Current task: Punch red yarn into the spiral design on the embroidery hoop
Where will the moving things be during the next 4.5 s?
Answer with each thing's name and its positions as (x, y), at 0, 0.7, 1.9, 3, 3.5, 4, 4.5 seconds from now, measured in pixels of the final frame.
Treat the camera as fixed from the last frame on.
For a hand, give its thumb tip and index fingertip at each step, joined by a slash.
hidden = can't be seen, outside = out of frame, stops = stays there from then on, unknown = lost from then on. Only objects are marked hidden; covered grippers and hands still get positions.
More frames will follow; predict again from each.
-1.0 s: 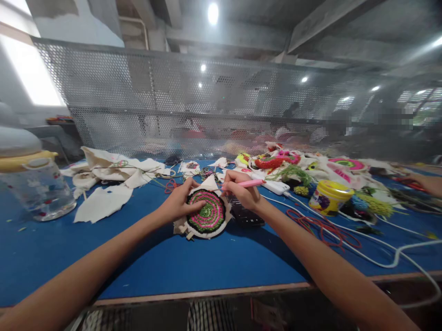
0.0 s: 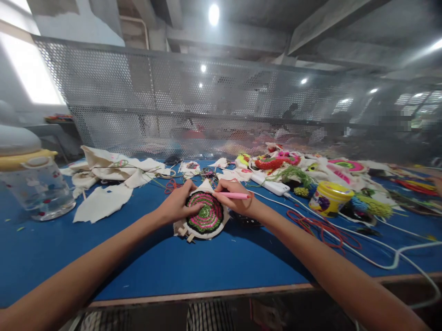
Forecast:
pink punch needle: (232, 195) (246, 194) (248, 196) (246, 200) (254, 195) (252, 199) (247, 199)
right hand: (214, 195)/(219, 198) (223, 193)/(229, 196) (226, 195)/(231, 198) (224, 197)/(231, 199) (228, 194)/(235, 199) (227, 196)/(234, 201) (224, 198)/(231, 202)

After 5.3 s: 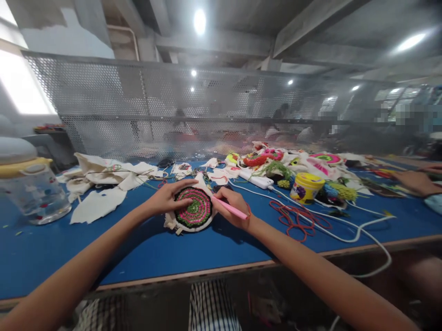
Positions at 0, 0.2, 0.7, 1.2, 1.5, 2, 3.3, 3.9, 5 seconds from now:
pink punch needle: (230, 208) (237, 203) (237, 203) (233, 208) (238, 207) (235, 209) (224, 213) (234, 214) (240, 216)
right hand: (212, 199)/(217, 203) (216, 198)/(220, 204) (215, 199)/(219, 203) (213, 199)/(218, 205) (217, 200)/(222, 206) (216, 202)/(222, 207) (211, 209)/(216, 213) (216, 208)/(222, 214) (220, 208)/(229, 217)

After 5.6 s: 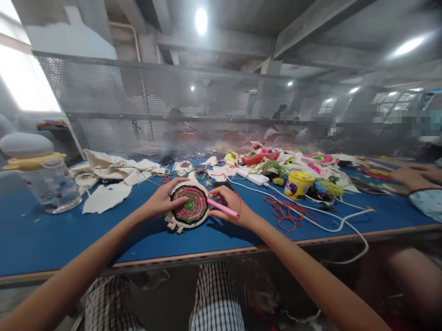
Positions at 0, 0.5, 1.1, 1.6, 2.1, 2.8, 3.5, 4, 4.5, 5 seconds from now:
embroidery hoop with spiral design: (189, 204) (142, 201) (162, 193) (169, 204) (166, 209) (165, 210) (165, 212) (177, 198) (176, 203) (175, 204)
pink punch needle: (223, 209) (174, 181) (189, 178) (198, 190) (197, 199) (204, 201) (196, 208) (205, 200) (212, 204) (215, 204)
left hand: (188, 199)/(189, 183) (143, 188)/(144, 186) (160, 180)/(159, 177) (166, 193)/(167, 190) (164, 201)/(167, 184) (162, 201)/(166, 188) (165, 193)/(163, 191) (186, 180)/(189, 178) (185, 182)/(188, 182) (181, 184)/(184, 182)

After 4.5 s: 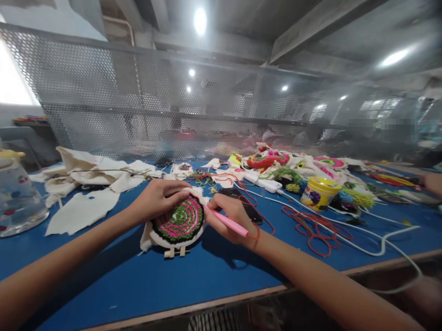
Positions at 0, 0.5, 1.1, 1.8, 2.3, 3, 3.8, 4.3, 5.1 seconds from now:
embroidery hoop with spiral design: (178, 219) (176, 220) (176, 220) (175, 220) (174, 217) (173, 214) stops
pink punch needle: (229, 222) (235, 224) (219, 217) (220, 221) (230, 227) (227, 229) (218, 222) (212, 226) (209, 214)
left hand: (190, 191)/(192, 189) (184, 193)/(187, 190) (188, 194)/(187, 189) (184, 193)/(185, 187) (181, 191)/(182, 186) (181, 189)/(182, 185) (181, 187)/(182, 183) (178, 187)/(178, 183) (175, 187)/(176, 184)
right hand: (208, 210)/(214, 217) (209, 211)/(218, 220) (200, 209)/(208, 213) (201, 211)/(209, 218) (208, 213)/(216, 222) (208, 211)/(215, 220) (200, 208)/(207, 215) (196, 211)/(200, 218) (195, 208)/(200, 212)

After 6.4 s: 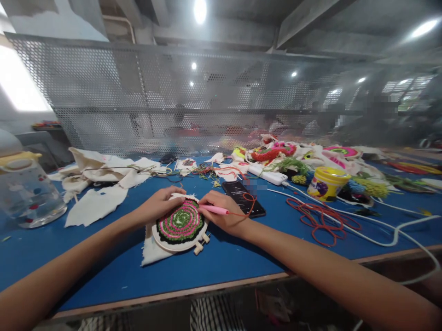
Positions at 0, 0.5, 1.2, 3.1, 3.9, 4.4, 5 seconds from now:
embroidery hoop with spiral design: (180, 222) (183, 227) (185, 234) (203, 234) (201, 229) (199, 220) (200, 222)
pink punch needle: (214, 209) (216, 210) (224, 212) (243, 211) (246, 221) (232, 219) (237, 219)
left hand: (187, 199)/(187, 196) (191, 201)/(195, 201) (193, 204)/(197, 211) (206, 202)/(210, 207) (203, 205)/(208, 206) (199, 202)/(204, 204) (204, 203)/(212, 206)
right hand: (199, 209)/(200, 211) (202, 212)/(200, 213) (203, 213)/(208, 214) (228, 243)/(225, 235) (222, 216)/(224, 219) stops

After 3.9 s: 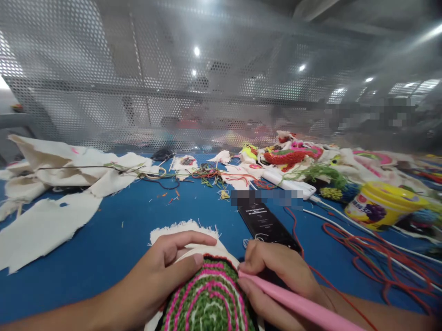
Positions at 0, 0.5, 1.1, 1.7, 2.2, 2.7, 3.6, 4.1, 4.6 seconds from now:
embroidery hoop with spiral design: (207, 308) (202, 284) (206, 289) (207, 293) (206, 288) (208, 296) stops
pink punch needle: (300, 305) (264, 287) (274, 289) (294, 294) (301, 295) (284, 297) (289, 298) (273, 295) hidden
left hand: (211, 254)/(217, 245) (203, 245)/(211, 240) (213, 248)/(223, 245) (211, 255)/(219, 249) (214, 255)/(227, 254) (212, 261)/(225, 257) (210, 257)/(221, 256) (210, 257)/(227, 258) (208, 260)/(220, 255)
right hand: (244, 276)/(251, 286) (239, 274)/(245, 287) (239, 269)/(243, 279) (260, 271)/(289, 304) (260, 264)/(283, 291) (234, 282)/(244, 295) (260, 270)/(278, 303) (241, 275)/(248, 293) unknown

